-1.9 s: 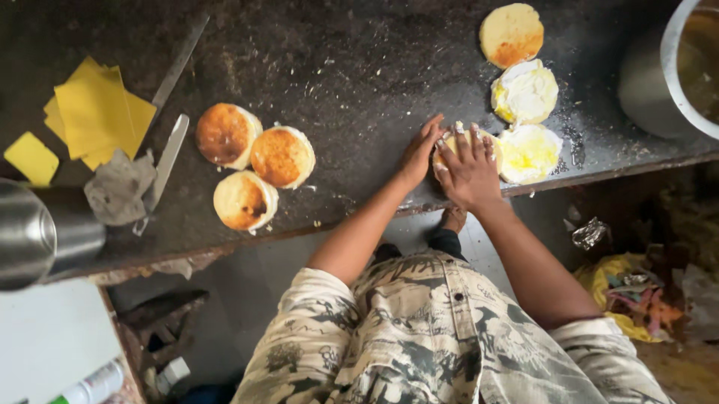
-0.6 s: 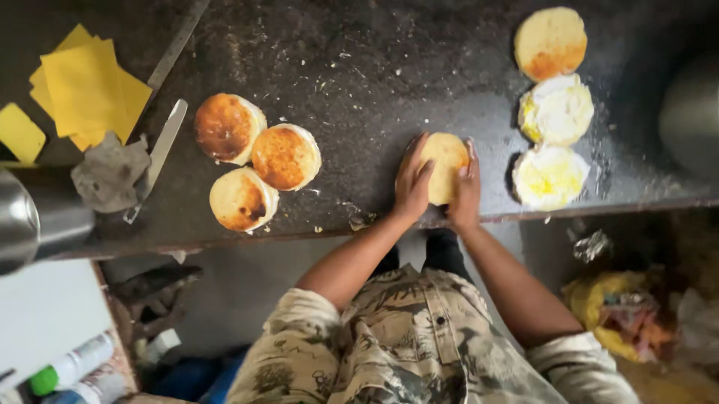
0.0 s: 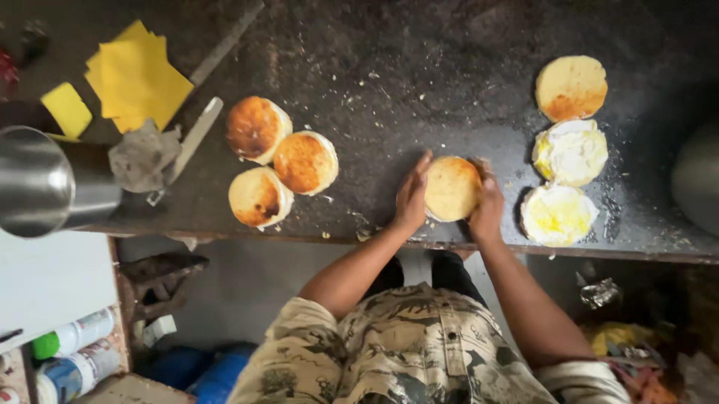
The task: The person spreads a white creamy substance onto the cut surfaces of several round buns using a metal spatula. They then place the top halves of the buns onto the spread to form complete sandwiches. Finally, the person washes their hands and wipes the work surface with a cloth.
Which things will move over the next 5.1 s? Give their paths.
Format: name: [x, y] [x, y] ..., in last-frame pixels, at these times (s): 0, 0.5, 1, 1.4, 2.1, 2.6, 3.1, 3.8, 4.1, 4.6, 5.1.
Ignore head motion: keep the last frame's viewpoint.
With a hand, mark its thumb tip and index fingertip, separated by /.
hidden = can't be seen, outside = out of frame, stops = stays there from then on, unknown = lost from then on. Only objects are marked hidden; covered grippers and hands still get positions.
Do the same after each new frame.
pale cream-filled layered bun: [452, 189] [460, 171] [468, 160] [461, 155] [484, 136] [452, 139] [316, 63] stops
bun slice with white cream: [570, 151] [570, 151] [570, 151] [570, 151] [570, 151] [570, 151] [570, 151] [570, 151] [564, 125] [539, 140] [523, 180]
left hand: [423, 171]/[425, 149] [428, 168]/[432, 147] [450, 168]/[446, 142] [438, 163]/[433, 141] [451, 163]/[450, 139] [397, 163]/[411, 152] [368, 163]/[342, 133] [506, 108]/[514, 121] [529, 95]/[538, 105] [507, 119]/[512, 123] [505, 171]/[489, 163]
right hand: [488, 184]/[482, 166] [485, 176]/[479, 157] [496, 172]/[491, 153] [496, 174]/[489, 153] [491, 164]/[491, 145] [476, 168]/[489, 157] [387, 47]/[383, 43] [611, 144]/[624, 133] [606, 115]/[593, 118] [563, 130]/[548, 128] [549, 179]/[565, 165]

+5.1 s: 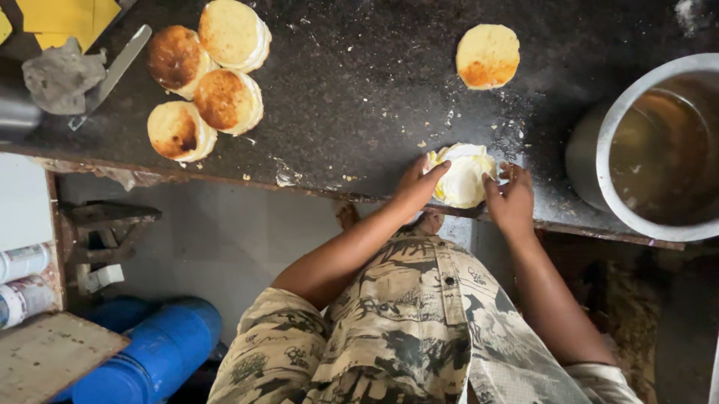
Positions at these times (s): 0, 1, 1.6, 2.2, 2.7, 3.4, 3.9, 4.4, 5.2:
bun top with browned patch: [488, 56] [482, 59] [453, 184] [497, 216] [497, 216] [497, 216] [392, 155] [374, 157] [356, 147]
left hand: [447, 164]/[436, 156] [404, 169]/[406, 168] [423, 161]/[427, 159] [518, 272]/[527, 241] [573, 290]/[579, 281] [567, 285]/[579, 250] [388, 135]/[389, 120] [358, 152]/[356, 131] [340, 141]/[343, 125]
right hand: [486, 176]/[502, 165] [485, 61]/[488, 42] [465, 172]/[494, 151] [529, 230]/[511, 225] outside unknown

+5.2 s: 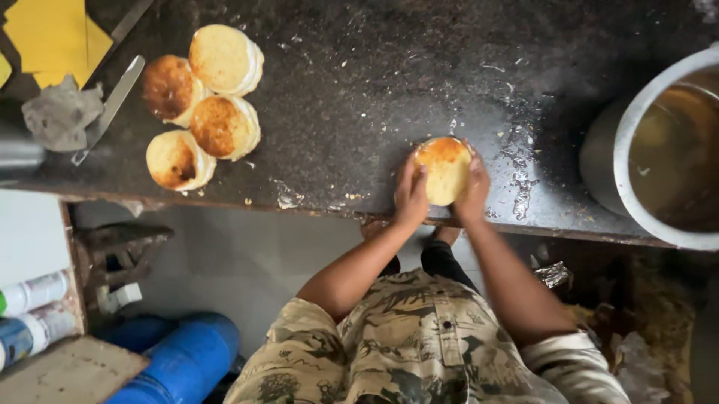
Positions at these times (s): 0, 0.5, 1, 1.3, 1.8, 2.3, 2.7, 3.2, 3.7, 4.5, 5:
bun top with browned patch: [443, 171] [448, 171] [454, 164] [460, 170] [449, 172] [428, 163] [427, 173] [428, 141] [351, 92] [414, 153] hidden
left hand: [421, 165]/[419, 148] [422, 167]/[420, 146] [425, 153]/[433, 132] [433, 155]/[438, 130] [438, 167]/[433, 141] [416, 161]/[410, 138] [411, 160]/[402, 137] [398, 149]/[395, 134] [356, 160]/[327, 127] [519, 257]/[529, 211] [673, 324]/[660, 303]
right hand: [481, 172]/[476, 152] [476, 165]/[474, 145] [433, 180]/[439, 142] [438, 183]/[445, 145] [494, 170]/[492, 150] [467, 164]/[469, 143] [473, 166]/[471, 142] [464, 141]/[467, 120] [403, 91]/[398, 77] [648, 332]/[679, 340] outside

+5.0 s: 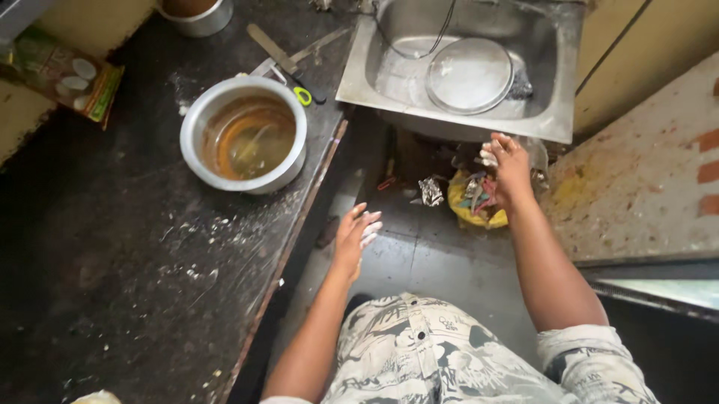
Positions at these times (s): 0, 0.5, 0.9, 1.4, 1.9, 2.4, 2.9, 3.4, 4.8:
left hand: [364, 218]/[364, 207] [422, 119]/[425, 117] [403, 80]/[420, 88] [403, 81]/[418, 85] [410, 74]/[425, 76] [404, 84]/[416, 86] [409, 83]/[415, 82] [443, 67]/[450, 76] [400, 110]/[408, 93]
right hand: [491, 144]/[492, 135] outside [449, 60]/[452, 51] [409, 96]/[414, 83] [407, 76]/[410, 64] [400, 98]/[399, 95] outside [429, 73]/[431, 64] [453, 38]/[450, 48]

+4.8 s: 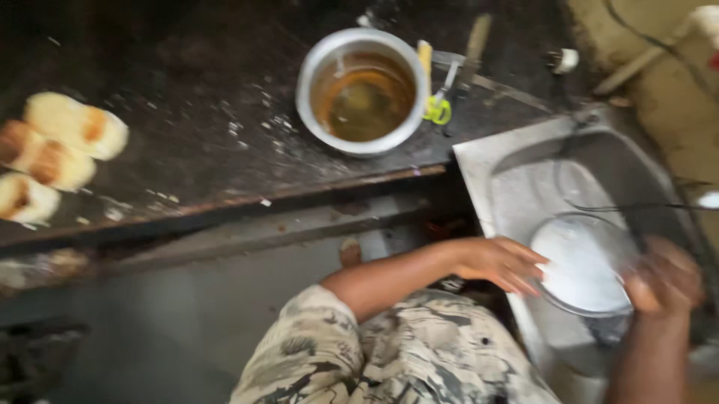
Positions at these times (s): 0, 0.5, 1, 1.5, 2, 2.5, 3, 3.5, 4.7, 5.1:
large aluminium pot of syrup: [362, 92] [333, 95] [378, 56] [336, 9] [394, 106] stops
grey wiping cloth: hidden hidden hidden outside outside outside outside outside [204, 242] [347, 194]
left hand: [526, 265]/[543, 259] [319, 147]/[323, 144] [358, 108]/[356, 106] [336, 64]/[333, 63] [256, 103]/[255, 99] [169, 251]/[189, 247] [120, 301]/[142, 293] outside [88, 238]/[103, 226] [87, 263]/[94, 247]
right hand: [611, 260]/[599, 262] [398, 199]/[389, 193] [388, 177]/[379, 170] [358, 149]/[346, 149] [316, 127]/[302, 128] [204, 214]/[203, 220] [155, 255]/[139, 259] outside [185, 218]/[193, 203] [328, 173]/[350, 164]

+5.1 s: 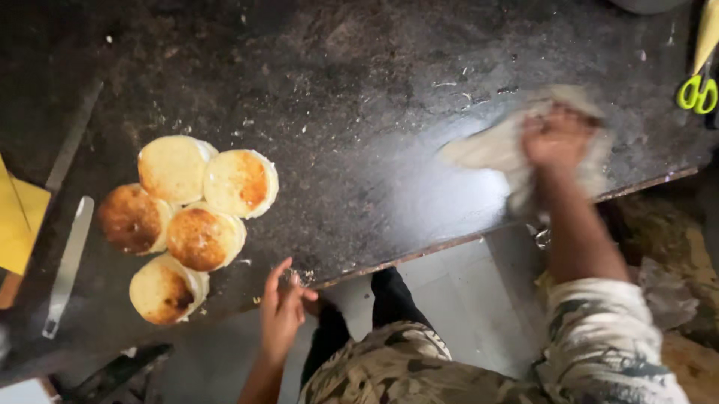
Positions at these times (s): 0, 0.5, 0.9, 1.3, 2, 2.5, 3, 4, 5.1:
grey wiping cloth: [541, 146] [410, 209] [508, 134] [497, 54] [377, 32] outside [307, 31] [311, 215] [568, 61]
left hand: [299, 282]/[292, 260] [366, 206]/[362, 187] [351, 223]/[335, 206] [393, 227]/[353, 216] [413, 213]/[363, 200] [414, 213]/[363, 202] [418, 205]/[366, 195] [419, 266]/[376, 269] [437, 171]/[410, 147]
right hand: [527, 123]/[551, 106] [406, 207]/[412, 181] [467, 118]/[487, 98] [423, 65]/[425, 33] [350, 64]/[342, 32] outside [283, 63]/[263, 32] [306, 260]/[276, 247] [582, 79]/[581, 65]

